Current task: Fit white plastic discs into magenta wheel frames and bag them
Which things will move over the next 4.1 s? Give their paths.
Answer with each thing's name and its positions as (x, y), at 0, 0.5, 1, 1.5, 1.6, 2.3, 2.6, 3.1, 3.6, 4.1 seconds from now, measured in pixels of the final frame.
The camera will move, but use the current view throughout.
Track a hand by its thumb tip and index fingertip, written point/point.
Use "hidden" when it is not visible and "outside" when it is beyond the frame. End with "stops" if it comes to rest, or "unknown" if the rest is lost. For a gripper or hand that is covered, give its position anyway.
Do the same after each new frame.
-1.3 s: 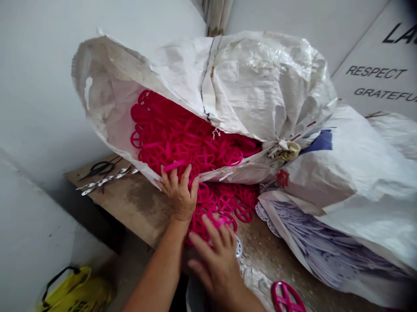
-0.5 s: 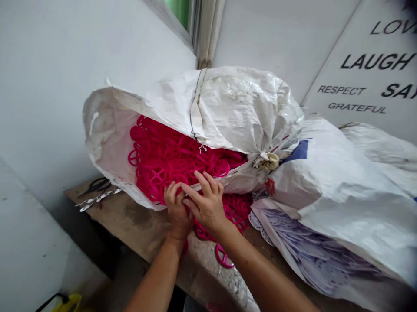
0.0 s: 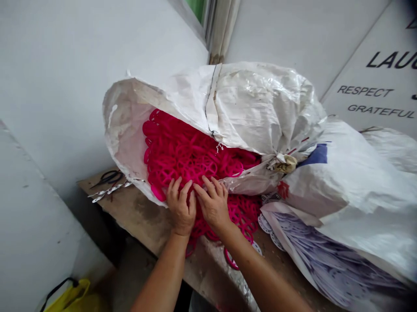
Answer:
magenta wheel frame: outside outside outside outside outside outside outside outside (272, 264) (288, 295)
bunch of magenta wheel frames: (225, 218) (224, 224) (228, 222) (231, 217) (230, 217) (229, 219) (233, 223) (235, 232) stops
left hand: (192, 192)/(191, 181) (195, 194)/(195, 186) (196, 192)/(195, 180) (202, 201)/(203, 188) (198, 202)/(200, 190) (180, 203)/(186, 193) (181, 216)/(190, 200) (187, 245)/(171, 225) (211, 247)/(203, 221) outside
right hand: (198, 197)/(193, 186) (195, 251)/(192, 233) (190, 248)/(190, 233) (211, 233)/(214, 228) (206, 241)/(207, 232) (201, 236)/(197, 230) (239, 265)/(230, 253) outside/(274, 291) (253, 276)/(250, 251) outside

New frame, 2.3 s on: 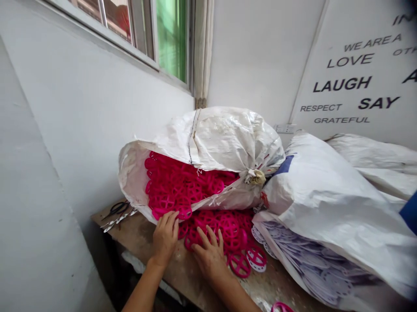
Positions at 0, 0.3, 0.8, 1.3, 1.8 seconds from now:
magenta wheel frame: (281, 309) (281, 309) outside (259, 270) (268, 291)
left hand: (176, 221)/(180, 212) (177, 232)/(183, 218) (183, 259)/(169, 241) (207, 261)/(198, 237) outside
right hand: (197, 252)/(193, 247) (225, 269)/(217, 259) outside/(264, 296) (246, 286)/(241, 261) outside

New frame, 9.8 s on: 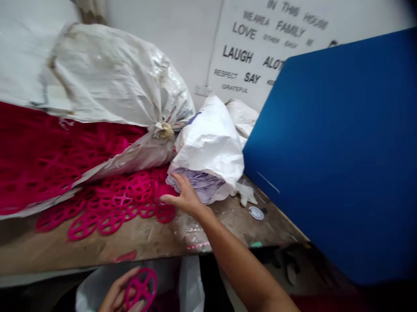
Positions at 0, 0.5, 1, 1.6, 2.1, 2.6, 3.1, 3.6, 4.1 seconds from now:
magenta wheel frame: hidden hidden (147, 279) (136, 275) (136, 260) (150, 249) (151, 256) (160, 255) (158, 269)
white plastic disc: hidden hidden hidden hidden hidden (186, 217) (151, 253) (161, 258) (158, 271)
right hand: (163, 199)/(169, 175) (235, 189)/(232, 190) (251, 196)/(247, 198) (194, 189)/(192, 187) (200, 195)/(199, 193) (194, 212)/(191, 209) (167, 268)/(157, 269) (167, 241)/(162, 245) (161, 278)/(159, 261)

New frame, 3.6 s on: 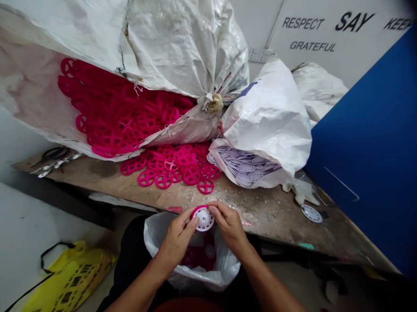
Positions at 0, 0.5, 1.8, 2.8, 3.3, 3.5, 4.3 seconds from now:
magenta wheel frame: (203, 217) (200, 226) hidden hidden hidden hidden hidden
white plastic disc: (204, 219) (200, 228) hidden hidden hidden hidden hidden
magenta wheel frame: (205, 185) (205, 185) (203, 205) (210, 255) hidden hidden hidden
white plastic disc: hidden hidden (203, 206) (211, 258) hidden hidden hidden
magenta wheel frame: hidden hidden hidden hidden (182, 178) (181, 179) (205, 207)
white plastic disc: hidden hidden hidden hidden (243, 181) (238, 180) (206, 212)
left hand: (199, 217)/(203, 208) (199, 234)/(201, 224) (202, 204)/(203, 199) (203, 230)/(206, 216) (191, 185)/(194, 183) (190, 184)/(191, 183) (202, 206)/(204, 197)
right hand: (210, 207)/(204, 209) (203, 234)/(202, 221) (219, 213)/(206, 207) (237, 191)/(235, 191) (245, 186)/(241, 180) (242, 181)/(241, 174) (213, 201)/(207, 198)

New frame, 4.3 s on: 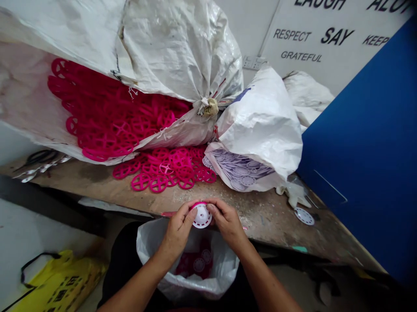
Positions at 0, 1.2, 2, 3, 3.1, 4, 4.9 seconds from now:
magenta wheel frame: hidden (182, 188) (200, 208) hidden hidden hidden hidden
white plastic disc: hidden (252, 181) (201, 211) hidden hidden hidden hidden
magenta wheel frame: hidden hidden (179, 183) (178, 186) (177, 186) (204, 208) (206, 220)
white plastic disc: hidden hidden hidden hidden hidden (205, 207) (206, 221)
left hand: (198, 211)/(200, 201) (189, 191)/(190, 193) (197, 205)/(198, 202) (181, 200)/(185, 196) (177, 194)/(181, 191) (196, 206)/(198, 201) (205, 226)/(206, 219)
right hand: (209, 206)/(203, 203) (250, 184)/(247, 183) (209, 207)/(203, 199) (245, 178)/(241, 172) unknown

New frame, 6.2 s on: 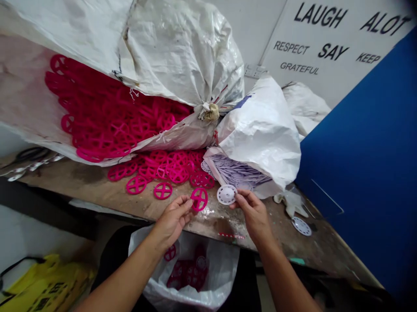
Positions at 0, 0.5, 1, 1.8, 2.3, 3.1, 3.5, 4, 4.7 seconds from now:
magenta wheel frame: (199, 198) (202, 210) (204, 216) hidden hidden hidden hidden hidden hidden
white plastic disc: (227, 194) (204, 212) (204, 217) hidden hidden hidden hidden hidden hidden
magenta wheel frame: (162, 191) (162, 191) (162, 191) (159, 191) (173, 199) (196, 219) (198, 221) (197, 250) hidden
white plastic disc: hidden hidden hidden hidden (238, 191) (197, 222) (199, 222) (197, 253) hidden
left hand: (193, 201)/(192, 200) (198, 210)/(199, 205) (201, 223)/(201, 208) (160, 195)/(161, 187) (173, 197)/(171, 193) (191, 215)/(196, 207) (198, 224)/(199, 212) (188, 246)/(191, 225) (142, 187)/(141, 182)
right hand: (237, 194)/(234, 190) (214, 212)/(209, 202) (213, 216)/(209, 209) (244, 187)/(243, 181) (237, 192)/(236, 192) (205, 214)/(199, 209) (205, 216)/(203, 215) (226, 207)/(224, 201) unknown

